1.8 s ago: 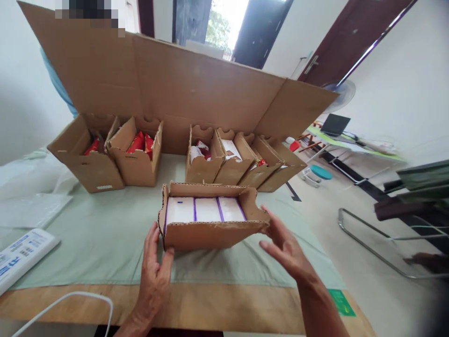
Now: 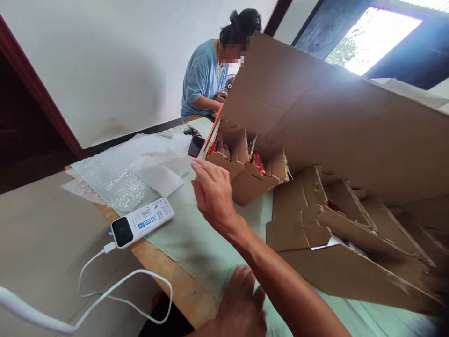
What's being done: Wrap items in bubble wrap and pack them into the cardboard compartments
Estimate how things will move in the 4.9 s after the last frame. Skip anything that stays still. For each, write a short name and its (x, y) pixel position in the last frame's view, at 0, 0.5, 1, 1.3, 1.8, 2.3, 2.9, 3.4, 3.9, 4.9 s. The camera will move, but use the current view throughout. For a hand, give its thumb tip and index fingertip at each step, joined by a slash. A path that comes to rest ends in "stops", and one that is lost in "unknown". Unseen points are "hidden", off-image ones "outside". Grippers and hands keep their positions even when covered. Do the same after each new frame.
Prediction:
clear bubble wrap sheet: (182, 168) (284, 297) (286, 307) (296, 316) (312, 328) outside (273, 330) (275, 333) (278, 331) outside
right hand: (195, 180)/(187, 168) (345, 329)/(331, 310) (315, 319)/(312, 300) (320, 331)/(316, 311) outside outside (281, 329)/(286, 292) outside/(282, 305) outside/(302, 331) outside

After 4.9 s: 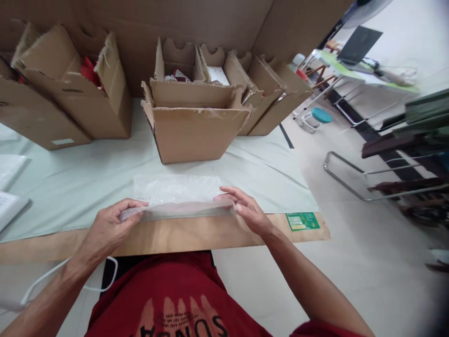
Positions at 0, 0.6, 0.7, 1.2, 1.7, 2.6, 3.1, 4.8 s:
clear bubble wrap sheet: (179, 197) (183, 191) (183, 192) (177, 192) (177, 195) (180, 195) (180, 197) (199, 105)
left hand: (144, 209)/(143, 210) (148, 190)/(143, 189) (148, 189)/(139, 182) (142, 193)/(130, 180) (136, 195)/(131, 185) (148, 189)/(141, 173) (143, 194)/(137, 196) (163, 110)/(166, 116)
right hand: (229, 205)/(220, 192) (221, 195)/(222, 186) (220, 194)/(223, 184) (210, 186)/(213, 186) (216, 182)/(217, 165) (211, 190)/(211, 172) (215, 190)/(215, 182) (237, 115)/(229, 118)

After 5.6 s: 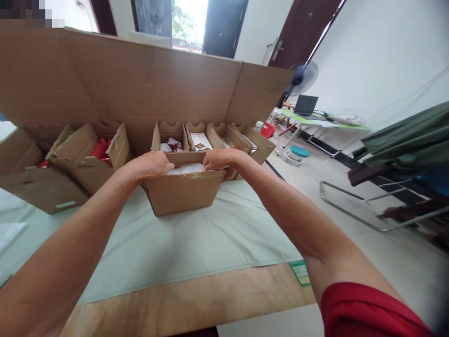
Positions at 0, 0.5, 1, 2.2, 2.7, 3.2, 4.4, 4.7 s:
cardboard bin with white and purple packs: (185, 185) (185, 185) (183, 183) (159, 186) (121, 232) (115, 208) (138, 149) (138, 149)
clear bubble wrap sheet: (187, 168) (181, 170) (183, 168) (163, 172) (122, 222) (117, 203) (140, 138) (140, 138)
left hand: (172, 167)/(164, 176) (165, 156)/(162, 158) (166, 191)/(153, 177) (139, 218)/(114, 190) (129, 295)/(86, 267) (152, 277)/(114, 252) (163, 219)/(149, 199) (148, 264)/(144, 243)
right hand: (207, 172)/(207, 173) (198, 161)/(205, 170) (210, 188)/(212, 174) (205, 214)/(208, 197) (165, 205)/(167, 183) (147, 171)/(152, 160) (169, 183)/(163, 186) (140, 201)/(137, 190)

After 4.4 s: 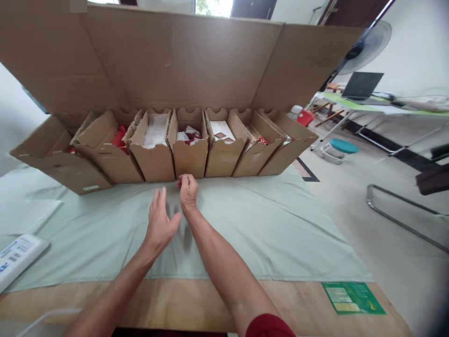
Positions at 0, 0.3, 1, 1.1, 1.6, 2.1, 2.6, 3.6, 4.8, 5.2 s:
cardboard bin with red snack bags: (111, 147) (111, 147) (111, 147) (107, 144) (114, 200) (165, 201) (179, 175) (173, 176) stops
clear bubble wrap sheet: (29, 215) (29, 215) (29, 215) (29, 215) (29, 215) (29, 215) (29, 215) (29, 215) (188, 249) (188, 239)
left hand: (176, 212)/(164, 190) (160, 255)/(157, 234) (152, 255)/(150, 231) (148, 254)/(136, 228) (122, 265)/(88, 241) (142, 237)/(120, 214) (159, 209)/(138, 190) (158, 255)/(155, 222) (157, 258)/(157, 236) (151, 233)/(153, 217)
right hand: (184, 175)/(178, 178) (155, 191)/(153, 181) (115, 154)/(112, 146) (115, 152)/(112, 154) (169, 216)/(159, 215) (207, 242)/(207, 217) (208, 204)/(207, 194) (42, 207)/(40, 210) (229, 237)/(225, 240) (231, 241)/(229, 228)

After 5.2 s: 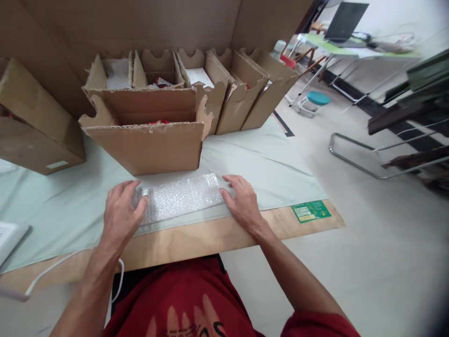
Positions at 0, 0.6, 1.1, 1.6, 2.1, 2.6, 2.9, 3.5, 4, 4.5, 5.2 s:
clear bubble wrap sheet: (182, 198) (182, 197) (182, 197) (176, 211) (178, 211) (176, 210) (182, 209) (185, 208) (177, 204) (183, 198) (181, 199)
left hand: (144, 194)/(142, 181) (149, 200)/(152, 181) (150, 199)/(152, 194) (130, 245)/(130, 226) (123, 217)/(125, 200) (171, 212)/(167, 192) (155, 211)/(145, 190) (152, 211)/(141, 190) (158, 242)/(162, 216) (139, 204)/(138, 207) (142, 203)/(136, 209)
right hand: (222, 188)/(218, 178) (206, 183)/(204, 189) (212, 186)/(206, 190) (215, 231)/(208, 217) (200, 197)/(192, 188) (178, 211)/(177, 187) (207, 200)/(210, 179) (208, 203)/(208, 181) (214, 221)/(205, 222) (218, 196)/(215, 183) (215, 188)/(214, 185)

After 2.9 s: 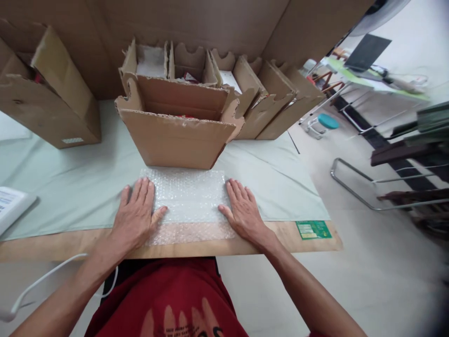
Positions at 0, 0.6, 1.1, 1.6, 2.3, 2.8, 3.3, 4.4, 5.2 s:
clear bubble wrap sheet: (187, 206) (188, 206) (183, 202) (191, 195) (189, 194) (182, 204) (170, 230) (159, 205) (153, 205)
left hand: (165, 204)/(157, 182) (162, 203)/(153, 181) (164, 235)/(171, 210) (153, 195)/(149, 197) (152, 194)/(145, 199) (140, 189)/(139, 184) (154, 194)/(160, 179) (150, 224)/(146, 209) (143, 232)/(147, 223)
right hand: (216, 202)/(221, 181) (217, 205)/(220, 183) (223, 224)/(214, 223) (229, 199)/(228, 186) (225, 192)/(225, 188) (223, 206)/(214, 192) (190, 268)/(177, 267) (178, 218)/(175, 211) (172, 216)/(165, 212)

